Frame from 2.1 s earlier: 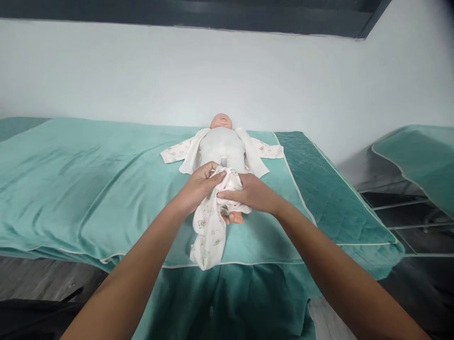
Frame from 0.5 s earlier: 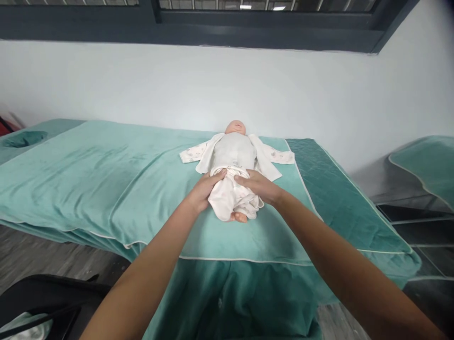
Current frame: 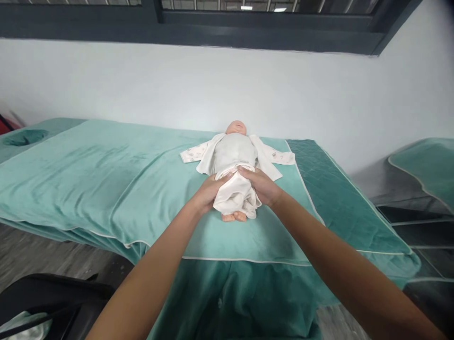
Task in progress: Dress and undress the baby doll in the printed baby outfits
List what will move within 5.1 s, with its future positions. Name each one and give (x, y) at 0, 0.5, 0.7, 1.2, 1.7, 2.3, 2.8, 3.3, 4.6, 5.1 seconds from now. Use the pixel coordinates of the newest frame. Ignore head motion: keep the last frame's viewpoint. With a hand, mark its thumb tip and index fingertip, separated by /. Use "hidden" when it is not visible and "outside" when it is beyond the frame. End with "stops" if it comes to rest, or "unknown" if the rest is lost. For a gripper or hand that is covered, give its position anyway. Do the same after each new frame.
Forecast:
printed baby pants: (235, 194) (234, 196) (231, 198) (243, 215) (231, 219) (230, 219) (228, 206) (228, 207) (231, 196) (230, 199)
left hand: (235, 175)/(238, 177) (229, 178)/(232, 177) (229, 185)/(232, 192) (244, 216)/(236, 204) (219, 220)/(220, 222) (220, 219)/(225, 208) (209, 200)/(209, 193) (223, 214)/(212, 189) (210, 197)/(210, 196) (205, 153)/(204, 155)
right hand: (237, 168)/(231, 170) (228, 176)/(225, 177) (225, 183)/(225, 184) (234, 196)/(238, 196) (230, 197)/(234, 199) (228, 197)/(231, 197) (227, 193)/(224, 192) (226, 194)/(223, 191) (237, 158)/(238, 164) (267, 150)/(267, 151)

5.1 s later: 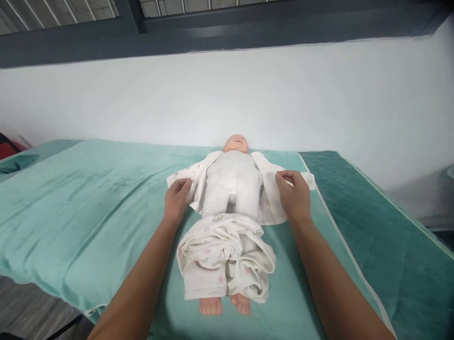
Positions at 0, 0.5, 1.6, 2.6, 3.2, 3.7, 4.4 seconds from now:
printed baby pants: (226, 255) (226, 255) (226, 255) (229, 273) (227, 266) (231, 259) (233, 252)
white printed baby shirt: (270, 189) (269, 187) (274, 188) (288, 187) stops
left hand: (193, 182)/(194, 182) (193, 170)/(191, 176) (171, 192)/(169, 188) (199, 261)/(194, 257) (191, 235)/(194, 236) (201, 233)/(202, 224) (211, 239)/(204, 234)
right hand: (278, 176)/(278, 176) (269, 181)/(278, 189) (282, 189)/(283, 188) (246, 255)/(251, 257) (238, 259)/(246, 256) (246, 222)/(253, 235) (265, 207)/(268, 207)

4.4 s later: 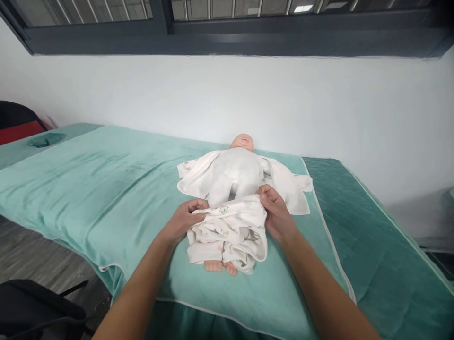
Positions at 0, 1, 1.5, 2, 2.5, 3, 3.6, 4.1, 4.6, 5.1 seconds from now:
printed baby pants: (228, 231) (227, 225) (222, 211) (221, 218) (221, 214) (223, 216) (226, 215) (234, 216) stops
left hand: (211, 217)/(205, 214) (204, 191)/(195, 195) (205, 163)/(196, 169) (220, 181)/(217, 175) (207, 170)/(201, 175) (211, 174)/(211, 172) (214, 173)/(213, 172) (215, 172)/(214, 173) (219, 178)/(218, 177) (214, 182)/(215, 186)
right hand: (260, 194)/(263, 197) (261, 189)/(264, 190) (268, 186)/(268, 194) (252, 189)/(255, 185) (250, 175)/(252, 176) (253, 180)/(256, 180) (254, 181)/(257, 176) (259, 178)/(263, 177) (260, 177)/(260, 188) (260, 182)/(262, 198)

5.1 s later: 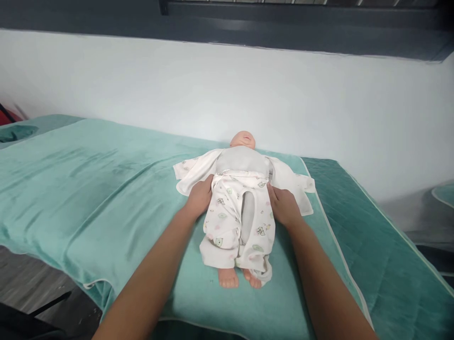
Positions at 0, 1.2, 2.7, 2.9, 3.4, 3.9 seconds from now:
printed baby pants: (239, 225) (238, 223) (235, 216) stops
left hand: (215, 185)/(217, 189) (222, 179)/(221, 178) (218, 157)/(216, 159) (216, 162)/(214, 164) (217, 167)/(215, 169) (224, 168)/(223, 176)
right hand: (266, 185)/(267, 202) (264, 181)/(266, 177) (256, 163)/(259, 167) (260, 164)/(264, 171) (265, 173)/(266, 175) (258, 193)/(256, 187)

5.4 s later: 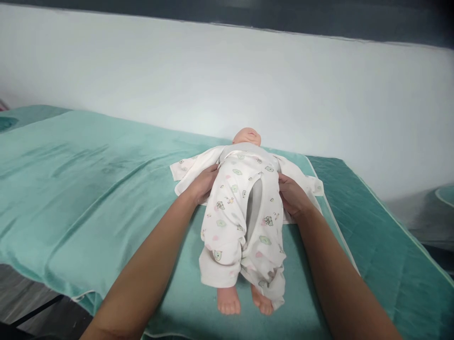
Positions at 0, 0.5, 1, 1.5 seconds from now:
right hand: (267, 187)/(262, 174) (268, 187)/(262, 177) (269, 184)/(269, 180) (269, 173)/(269, 171)

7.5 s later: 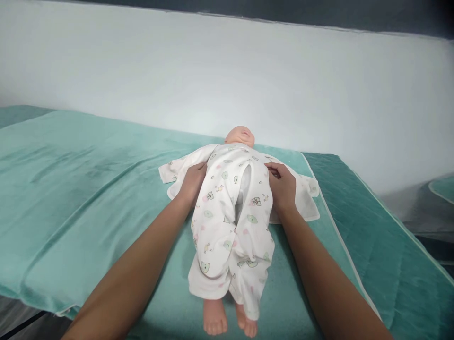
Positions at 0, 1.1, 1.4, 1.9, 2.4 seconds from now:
printed baby pants: (233, 223) (233, 228) (234, 226) (229, 244) (236, 237)
left hand: (212, 164)/(215, 170) (191, 209)/(199, 204) (198, 308)/(204, 286) (174, 329)/(179, 323) outside/(242, 332)
right hand: (265, 171)/(263, 167) (272, 249)/(269, 235) (236, 313)/(222, 307) (224, 338)/outside (266, 317)/(260, 301)

